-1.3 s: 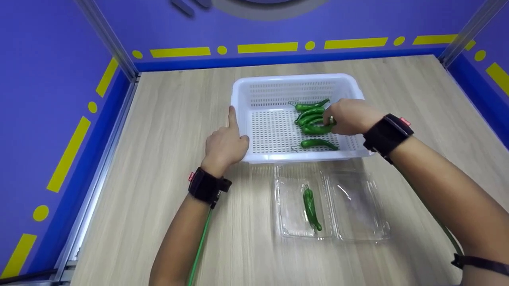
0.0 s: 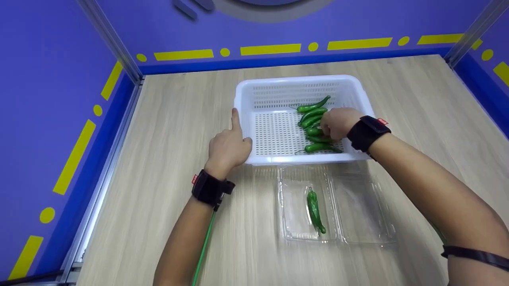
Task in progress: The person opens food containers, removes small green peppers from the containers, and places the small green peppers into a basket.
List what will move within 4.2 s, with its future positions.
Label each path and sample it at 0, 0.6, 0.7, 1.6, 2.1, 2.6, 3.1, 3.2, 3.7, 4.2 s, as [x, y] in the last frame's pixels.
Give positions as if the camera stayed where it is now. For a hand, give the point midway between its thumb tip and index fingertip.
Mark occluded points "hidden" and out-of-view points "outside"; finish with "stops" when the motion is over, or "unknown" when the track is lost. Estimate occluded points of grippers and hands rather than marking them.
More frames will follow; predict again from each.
right hand: [337, 137] [330, 135] [330, 133] [329, 127] [322, 149] [317, 182] [317, 196] [316, 197] [318, 202] [317, 203]

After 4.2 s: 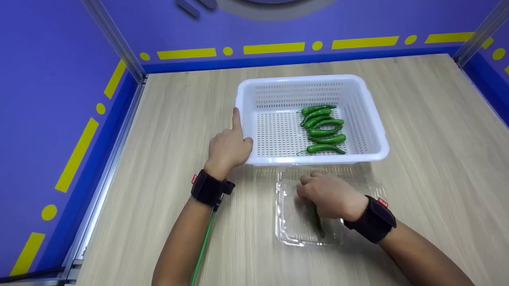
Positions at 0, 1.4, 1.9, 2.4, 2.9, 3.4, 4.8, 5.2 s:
small green pepper: [315, 216] [308, 227] [306, 227] [298, 223] [298, 218] [298, 195] [315, 125] [315, 125]
clear plastic clamshell container: [333, 209] [322, 215] [323, 213] [325, 212] stops
right hand: [318, 205] [310, 224] [304, 220] [301, 215] [306, 212] [308, 192] [333, 125] [336, 125]

